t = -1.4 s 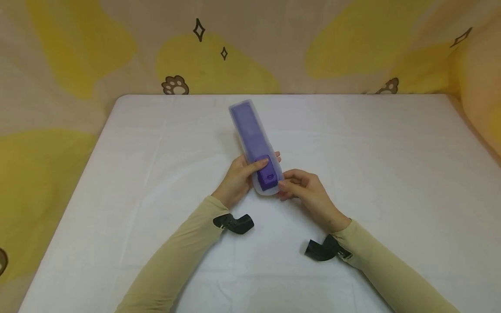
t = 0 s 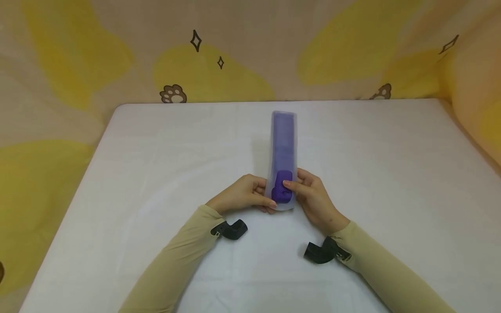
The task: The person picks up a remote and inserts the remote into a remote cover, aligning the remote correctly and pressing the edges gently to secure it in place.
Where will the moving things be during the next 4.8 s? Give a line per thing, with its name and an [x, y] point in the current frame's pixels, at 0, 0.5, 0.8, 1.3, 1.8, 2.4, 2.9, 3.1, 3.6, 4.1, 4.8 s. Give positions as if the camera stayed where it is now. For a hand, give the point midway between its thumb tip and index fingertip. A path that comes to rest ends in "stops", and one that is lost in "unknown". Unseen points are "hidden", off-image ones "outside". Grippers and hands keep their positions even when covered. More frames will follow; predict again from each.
purple and white remote control: [283, 160] [285, 160] [285, 159] [287, 158] [288, 159] [288, 160] [287, 156] [287, 158] [287, 158] [282, 157] [271, 160]
translucent silicone remote cover: [283, 161] [284, 161] [284, 160] [286, 160] [287, 161] [287, 162] [287, 158] [286, 160] [286, 160] [282, 157] [271, 159]
left hand: [274, 202] [270, 204] [271, 204] [268, 206] [268, 208] [269, 212] [269, 204] [270, 205] [269, 206] [264, 163] [264, 158]

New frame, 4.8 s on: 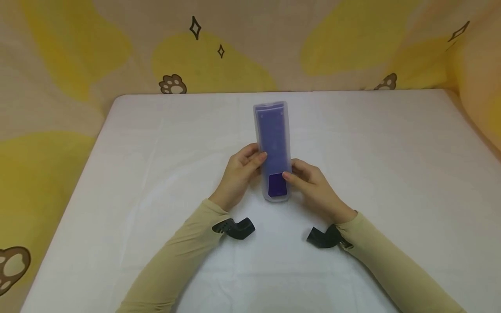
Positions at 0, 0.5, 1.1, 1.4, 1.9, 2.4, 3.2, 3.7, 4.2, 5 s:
left hand: [266, 151] [266, 149] [268, 149] [268, 150] [265, 147] [263, 150] [266, 156] [270, 160] stops
right hand: [276, 170] [277, 166] [278, 164] [278, 164] [277, 168] [282, 164] [290, 160] [285, 163] [283, 166] [284, 169]

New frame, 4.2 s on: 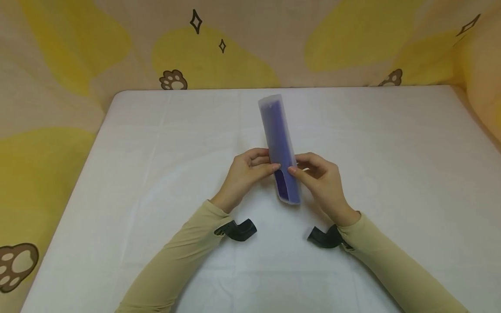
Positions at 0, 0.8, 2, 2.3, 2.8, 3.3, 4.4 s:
purple and white remote control: [280, 151] [281, 151] [273, 158] [271, 158] [277, 156] stops
translucent silicone remote cover: [280, 150] [281, 150] [273, 157] [271, 157] [277, 155] stops
left hand: [274, 160] [276, 160] [277, 159] [273, 157] [270, 152] [266, 150] [265, 163]

